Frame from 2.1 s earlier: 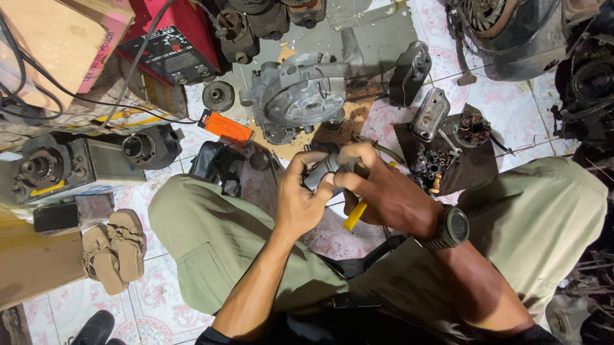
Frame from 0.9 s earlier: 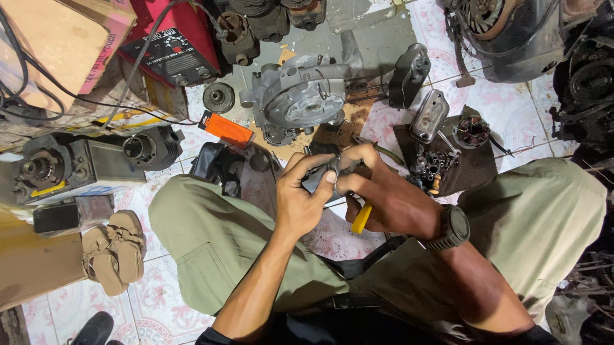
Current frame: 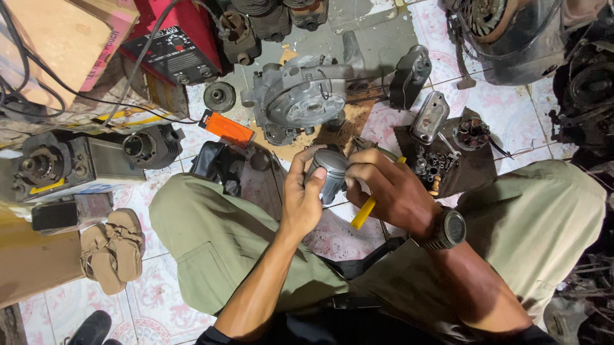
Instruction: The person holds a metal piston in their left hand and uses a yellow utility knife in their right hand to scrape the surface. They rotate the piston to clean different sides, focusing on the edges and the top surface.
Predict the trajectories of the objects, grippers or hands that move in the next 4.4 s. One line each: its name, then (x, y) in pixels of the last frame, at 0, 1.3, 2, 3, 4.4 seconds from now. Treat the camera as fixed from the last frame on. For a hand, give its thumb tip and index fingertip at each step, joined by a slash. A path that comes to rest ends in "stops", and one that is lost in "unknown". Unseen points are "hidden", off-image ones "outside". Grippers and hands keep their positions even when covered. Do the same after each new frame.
metal piston: (327, 173) (330, 175) (326, 170) (286, 156) (259, 160)
yellow toothbrush: (370, 203) (365, 209) (375, 202) (383, 138) (347, 89)
left hand: (321, 170)/(322, 149) (331, 175)/(328, 160) (325, 170)/(324, 142) (266, 142)/(280, 134) (234, 151)/(253, 141)
right hand: (350, 176)/(346, 176) (356, 203)/(347, 196) (359, 177)/(349, 177) (368, 139)/(367, 131) (338, 96)/(338, 94)

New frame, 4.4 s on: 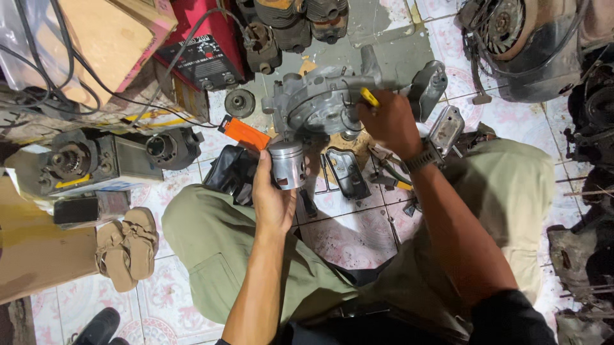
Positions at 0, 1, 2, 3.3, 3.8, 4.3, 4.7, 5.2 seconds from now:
metal piston: (287, 163) (312, 155) (314, 158) (325, 156) (333, 157) (334, 160) (328, 163) (336, 167)
yellow toothbrush: (371, 99) (373, 67) (374, 71) (431, 131) (401, 151) (383, 153) (390, 141) hidden
left hand: (264, 152)/(282, 144) (294, 145)/(304, 127) (295, 147)/(307, 125) (323, 170)/(309, 123) (331, 167)/(316, 124) (344, 171)/(315, 128) (344, 170)/(312, 128) (348, 172)/(325, 135)
right hand: (362, 105)/(362, 104) (372, 78)/(378, 74) (369, 76)/(373, 75) (462, 130)/(449, 115) (428, 149)/(428, 142) (401, 148)/(387, 149) (403, 140)/(389, 134) (392, 183)/(396, 190)

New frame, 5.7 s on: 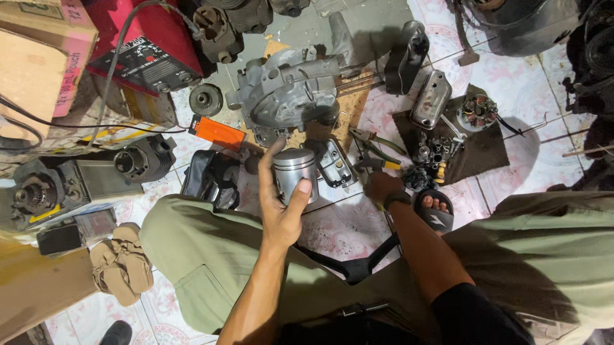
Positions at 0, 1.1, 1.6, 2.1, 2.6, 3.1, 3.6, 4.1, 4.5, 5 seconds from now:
metal piston: (295, 175) (312, 219) (298, 247) (299, 273) (299, 247) (307, 257) outside outside outside (321, 291)
yellow utility knife: hidden (411, 109) (486, 193) (434, 244) (417, 233) (421, 246) (483, 299) (463, 328) (469, 343) (468, 277)
left hand: (302, 182)/(275, 141) (323, 236)/(292, 171) (298, 269)/(279, 187) (290, 306)/(294, 207) (291, 269)/(294, 194) (302, 279)/(303, 207) outside/(321, 277) outside/(315, 293) outside/(309, 283) (324, 325)/(310, 228)
right hand: (366, 187)/(371, 188) (413, 112)/(425, 112) (441, 194)/(446, 173) (384, 259)/(389, 223) (377, 244)/(377, 215) (371, 253)/(391, 226) (422, 314)/(438, 271) (402, 344)/(419, 305) outside/(418, 312) (403, 288)/(417, 243)

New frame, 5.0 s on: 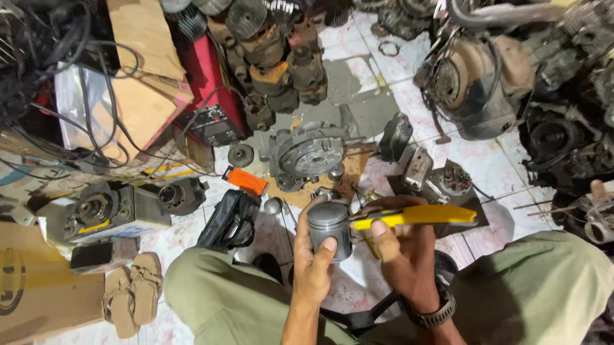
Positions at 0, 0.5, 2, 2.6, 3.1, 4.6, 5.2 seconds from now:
metal piston: (329, 230) (322, 244) outside outside outside outside (362, 340)
yellow utility knife: (413, 217) (395, 222) outside outside (483, 330) outside outside
left hand: (331, 238)/(324, 199) (326, 251)/(315, 214) outside/(399, 309) outside/(398, 294) outside/(373, 299) outside/(370, 299) outside/(350, 291)
right hand: (377, 223)/(386, 203) (362, 232)/(356, 228) outside/(473, 330) outside/(490, 329) (441, 339)/(447, 312) outside/(448, 325) outside/(433, 326)

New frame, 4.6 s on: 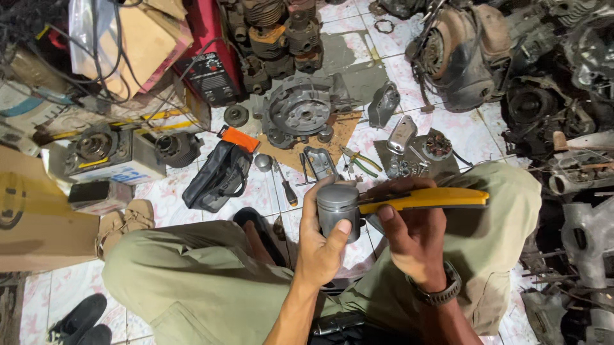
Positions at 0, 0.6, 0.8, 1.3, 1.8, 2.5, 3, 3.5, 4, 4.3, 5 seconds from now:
metal piston: (339, 213) (322, 202) (312, 180) (289, 75) (290, 99) (285, 100) (289, 105) (288, 103) stops
yellow utility knife: (423, 200) (407, 194) (398, 166) (366, 28) (351, 76) (349, 73) (347, 82) (350, 81) (341, 76) (340, 82) (344, 77)
left hand: (346, 221)/(333, 179) (330, 209)/(317, 170) (319, 186)/(306, 150) (298, 75)/(278, 50) (298, 96)/(287, 80) (294, 98)/(281, 83) (304, 106)/(283, 86) (306, 106)/(283, 85) (303, 105)/(279, 83) (297, 106)/(278, 86) (300, 106)/(275, 89)
right hand: (385, 207)/(395, 191) (366, 201)/(380, 183) (361, 173)/(376, 158) (327, 47)/(338, 28) (319, 86)/(332, 72) (319, 83)/(332, 70) (313, 94)/(330, 78) (315, 94)/(332, 76) (309, 88)/(325, 74) (307, 94)/(325, 77) (311, 87)/(329, 74)

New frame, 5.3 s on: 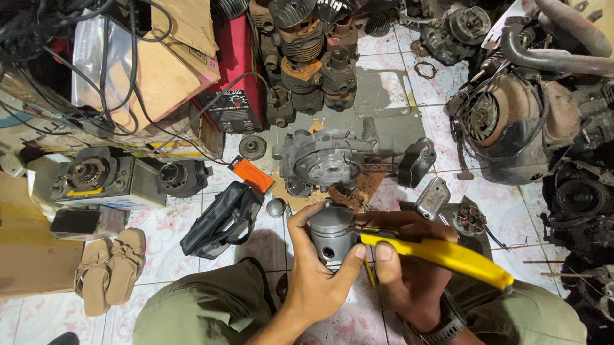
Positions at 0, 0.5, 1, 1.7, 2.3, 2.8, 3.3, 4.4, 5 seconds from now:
yellow utility knife: (436, 251) (422, 250) (431, 245) stops

